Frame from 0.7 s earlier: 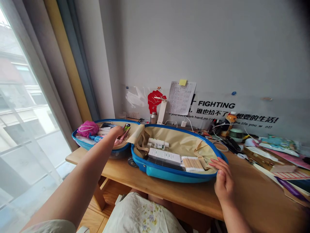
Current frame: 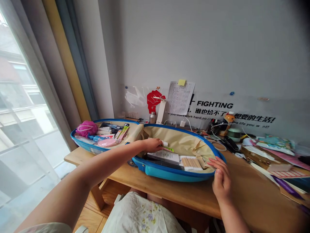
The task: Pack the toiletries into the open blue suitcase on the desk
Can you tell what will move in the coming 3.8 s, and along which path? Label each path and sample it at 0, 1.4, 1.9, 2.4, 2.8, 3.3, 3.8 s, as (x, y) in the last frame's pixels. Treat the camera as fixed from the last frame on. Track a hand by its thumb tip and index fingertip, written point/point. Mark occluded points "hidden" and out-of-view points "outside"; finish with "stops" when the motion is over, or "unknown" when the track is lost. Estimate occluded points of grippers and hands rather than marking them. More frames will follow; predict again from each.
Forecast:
pink and green slim packet: (123, 132) (123, 132) (124, 129) (123, 129) (136, 119) (165, 155) (164, 155)
left hand: (162, 149)/(162, 147) (129, 129)/(125, 129) (127, 135)/(124, 132) (126, 130)/(123, 129) (134, 122)/(134, 120) (160, 155)/(163, 151) (159, 156)/(162, 149)

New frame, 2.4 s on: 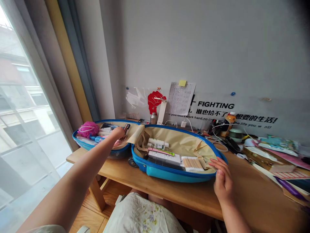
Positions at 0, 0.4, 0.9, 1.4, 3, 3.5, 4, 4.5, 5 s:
pink and green slim packet: (124, 130) (137, 120) (166, 155) (165, 156) (161, 154) stops
pink and green slim packet: (124, 133) (124, 133) (124, 133) (124, 133) (123, 129) (153, 130) (164, 158) (165, 158) (159, 157)
left hand: (127, 130)/(124, 130) (135, 122)/(135, 121) (161, 155)/(164, 152) (160, 156)/(163, 150) (127, 128)/(124, 127) (155, 131)/(154, 128) (162, 161)/(163, 156) (163, 161)/(163, 158) (129, 134)/(132, 133)

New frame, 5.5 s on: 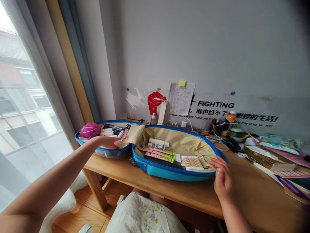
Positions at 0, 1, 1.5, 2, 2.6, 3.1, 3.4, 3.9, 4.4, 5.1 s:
round pink sponge in clear wrapper: (109, 139) (106, 135) (110, 129) (158, 143) (158, 157) stops
toothpaste tube: (110, 139) (110, 139) (110, 139) (110, 139) (110, 139) (110, 139) (110, 139) (110, 139) (111, 138) (141, 131)

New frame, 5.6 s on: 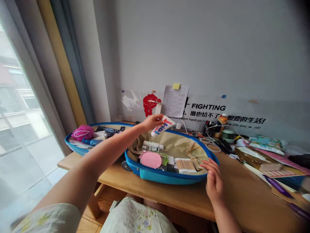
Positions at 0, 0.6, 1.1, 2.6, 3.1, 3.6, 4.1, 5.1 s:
toothpaste tube: (162, 126) (178, 144) (178, 147) (175, 149) stops
small blue bottle: (93, 142) (93, 142) (93, 142) (93, 142) hidden hidden (106, 132) (178, 149)
left hand: (166, 122)/(164, 121) (182, 143)/(183, 142) (181, 147)/(182, 144) (96, 131)/(90, 137) unknown

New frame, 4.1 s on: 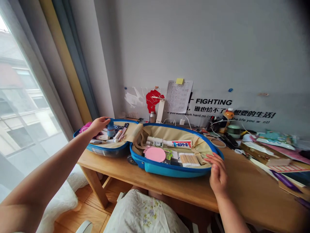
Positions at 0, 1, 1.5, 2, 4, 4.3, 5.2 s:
small blue bottle: (111, 129) (182, 145) (188, 150) (189, 150) (181, 149) stops
small white and peach box: hidden (109, 133) (109, 133) (109, 133) (110, 132) (128, 120) (156, 136)
left hand: (113, 119)/(112, 121) (188, 139)/(188, 139) (196, 148)/(194, 146) (193, 148)/(191, 146) (120, 137)/(115, 137) (128, 124)/(127, 124) (154, 136)/(154, 133)

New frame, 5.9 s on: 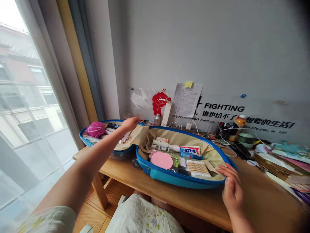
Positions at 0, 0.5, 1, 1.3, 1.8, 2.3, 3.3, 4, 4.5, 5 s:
small white bottle: (116, 140) (116, 140) (142, 138) (158, 136) (161, 147) stops
small cream bottle: (109, 138) (109, 138) (109, 138) (109, 138) (109, 138) (109, 138) (110, 139) (111, 136) (161, 133) (162, 144)
left hand: (137, 122)/(139, 123) (111, 143)/(117, 139) unknown

